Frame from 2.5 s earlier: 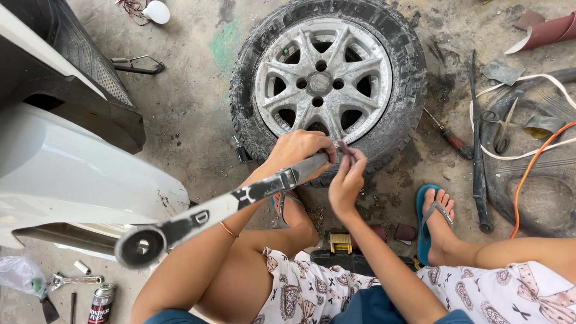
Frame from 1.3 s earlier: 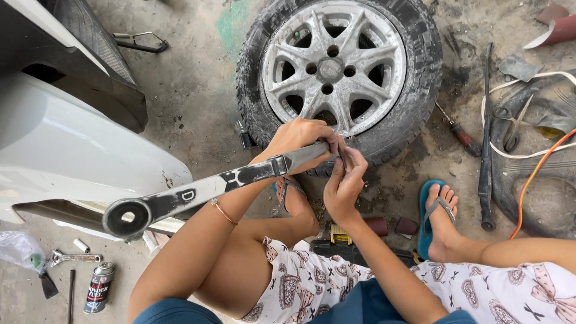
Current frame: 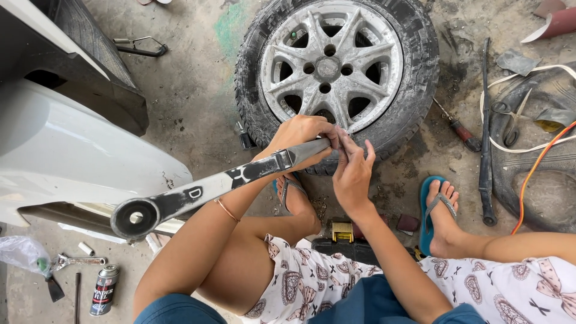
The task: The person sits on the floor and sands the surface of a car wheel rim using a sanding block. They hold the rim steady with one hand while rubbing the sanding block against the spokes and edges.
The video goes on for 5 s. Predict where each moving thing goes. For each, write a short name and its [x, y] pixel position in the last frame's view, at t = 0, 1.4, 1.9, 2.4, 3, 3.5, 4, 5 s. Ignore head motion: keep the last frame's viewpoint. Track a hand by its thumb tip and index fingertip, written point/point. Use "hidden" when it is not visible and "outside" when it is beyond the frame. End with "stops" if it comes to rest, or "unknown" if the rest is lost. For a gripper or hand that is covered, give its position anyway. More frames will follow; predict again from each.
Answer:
worn metal wiper arm: [245, 176] [241, 175] [225, 176] [229, 175] [235, 183] [242, 190] [231, 161] [249, 193]
small folded sandpaper piece: [343, 144] [348, 136] [340, 135] [346, 132] [349, 133] [350, 132] [346, 131] [352, 141]
left hand: [329, 147]/[331, 148] [328, 146]/[330, 147] [323, 146]/[324, 146] [325, 146]/[327, 146] [327, 148]/[329, 149] [339, 153]/[339, 137] [338, 137]/[323, 140] [336, 141]/[330, 145]
right hand: [341, 150]/[341, 143] [351, 154]/[345, 132] [341, 153]/[333, 132] [350, 145]/[348, 131] [349, 149]/[360, 128] [353, 147]/[349, 130] [345, 150]/[341, 130] [360, 153]/[376, 127]

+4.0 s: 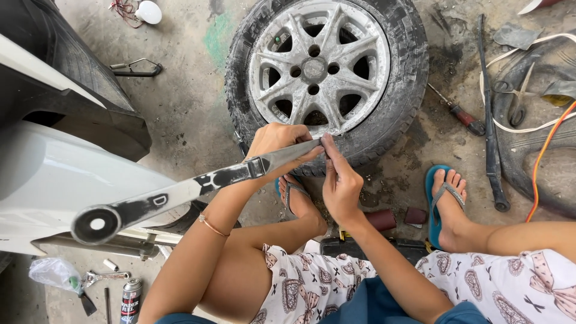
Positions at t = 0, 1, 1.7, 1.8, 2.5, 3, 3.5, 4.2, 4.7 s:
worn metal wiper arm: [214, 181] [237, 208] [242, 236] [238, 231] [233, 223] [237, 221] [237, 218] [240, 227] [240, 232]
small folded sandpaper piece: [327, 138] [332, 147] [326, 147] [331, 145] [334, 144] [330, 152] [332, 146] [329, 153] [339, 147]
left hand: [318, 145]/[305, 149] [318, 148]/[313, 153] [318, 164]/[306, 162] [314, 162]/[303, 161] [315, 157]/[304, 159] [319, 157]/[308, 156] [313, 156]/[309, 156] [318, 162]/[306, 160] [319, 163]/[308, 164]
right hand: [328, 156]/[321, 137] [341, 159]/[354, 132] [332, 159]/[335, 141] [336, 154]/[337, 139] [335, 153]/[339, 142] [330, 156]/[330, 146] [338, 153]/[337, 146] [332, 161]/[333, 155] [341, 153]/[343, 150]

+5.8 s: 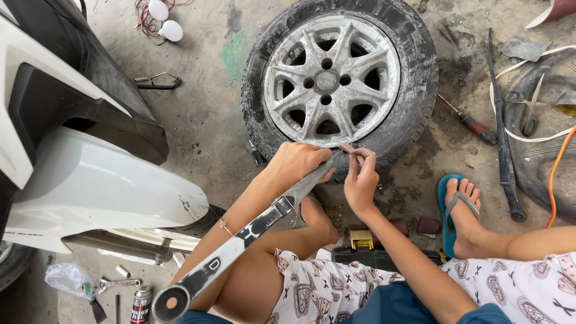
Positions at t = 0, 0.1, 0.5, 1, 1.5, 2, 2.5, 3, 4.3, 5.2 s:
worn metal wiper arm: [252, 231] [255, 232] [258, 237] [252, 240] [253, 240] [243, 225] [241, 219] [233, 215] [232, 208] [230, 198]
small folded sandpaper piece: [349, 149] [345, 153] [342, 161] [335, 158] [351, 148] [348, 148] [347, 147] [351, 141] [340, 148] [351, 143]
left hand: [330, 167]/[319, 165] [331, 166]/[319, 165] [330, 169]/[316, 165] [327, 165]/[323, 165] [334, 163]/[329, 167] [334, 154]/[327, 162] [334, 159]/[327, 159] [334, 158]/[324, 158] [333, 156]/[325, 158] [331, 153]/[329, 158]
right hand: [351, 153]/[352, 152] [346, 156]/[349, 154] [341, 162]/[344, 159] [338, 157]/[338, 155] [352, 150]/[355, 150] [349, 153]/[356, 146] [347, 152]/[348, 150] [351, 146]/[356, 145] [342, 149]/[346, 148] [351, 151]/[355, 149]

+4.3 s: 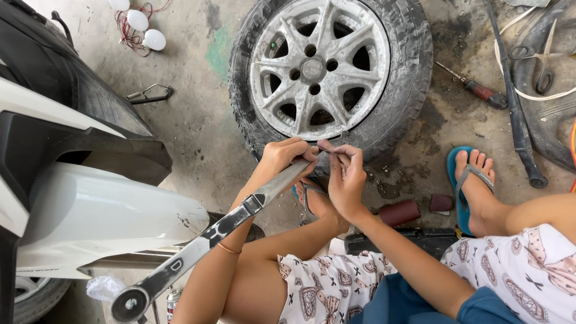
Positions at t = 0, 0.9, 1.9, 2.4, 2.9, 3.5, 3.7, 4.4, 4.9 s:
worn metal wiper arm: [220, 229] [217, 220] [217, 106] [251, 89] [266, 72] [255, 65] [255, 72] [252, 55] [281, 34]
small folded sandpaper piece: [327, 148] [339, 140] [329, 140] [329, 144] [333, 144] [341, 137] [333, 139] [332, 138] [338, 135]
left hand: [318, 160]/[309, 163] [315, 158]/[312, 164] [298, 128]/[302, 125] [310, 115]/[310, 150] [321, 109]/[311, 143] [318, 110]/[303, 138] [317, 109]/[306, 137] [321, 101]/[308, 129] [335, 95]/[321, 123]
right hand: [329, 148]/[332, 147] [340, 148]/[344, 145] [324, 145]/[333, 138] [322, 147]/[330, 133] [324, 151]/[330, 133] [336, 144]/[347, 130] [326, 147]/[340, 129] [328, 149]/[339, 130] [333, 135]/[356, 108]

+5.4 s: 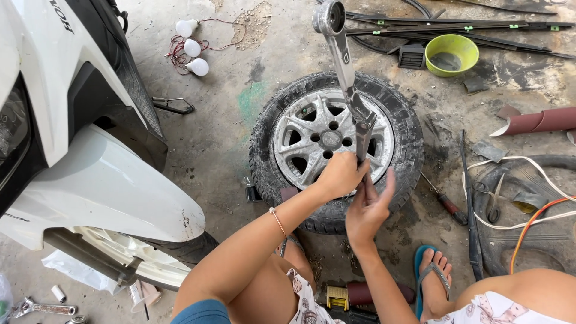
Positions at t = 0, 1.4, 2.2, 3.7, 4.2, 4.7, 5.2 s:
worn metal wiper arm: [356, 102] [312, 84] [307, 83] [357, 87] [352, 85] [329, 92] [326, 92]
small folded sandpaper piece: [368, 184] [354, 187] [347, 180] [361, 190] [350, 196] [350, 185] [348, 182]
left hand: [368, 160]/[355, 177] [347, 146]/[338, 162] [340, 146]/[333, 163] [364, 157]/[352, 172] [364, 153]/[351, 170] [357, 153]/[345, 172] [353, 153]/[344, 171]
right hand: [361, 183]/[393, 168] [349, 193]/[364, 176] [342, 178]/[362, 161] [356, 193]/[362, 184] [348, 201]/[349, 190] [345, 192]/[349, 176] [346, 182]/[354, 161]

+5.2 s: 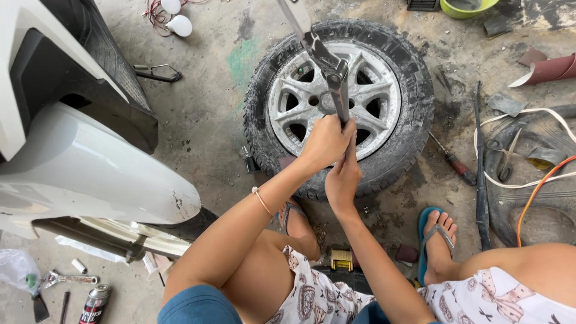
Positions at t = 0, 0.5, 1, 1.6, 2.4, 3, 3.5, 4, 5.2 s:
worn metal wiper arm: [319, 52] [288, 69] [264, 87] [252, 83] [252, 97] [281, 96] [290, 87] [306, 81] [301, 71]
small folded sandpaper piece: [347, 155] [345, 152] [349, 145] [349, 156] [349, 158] hidden hidden hidden [345, 170]
left hand: [351, 122]/[342, 143] [339, 126]/[332, 150] [340, 136]/[339, 142] [344, 125]/[347, 127] [342, 130]/[349, 132] [347, 140]/[341, 162] [338, 139]/[335, 162] [344, 137]/[337, 159] [364, 134]/[359, 126]
right hand: [345, 155]/[353, 132] [340, 168]/[348, 144] [343, 164]/[354, 137] [342, 174]/[354, 149] [343, 173]/[355, 152] [344, 160]/[351, 139] [332, 165]/[342, 145] [341, 168]/[346, 152] [339, 180]/[344, 162]

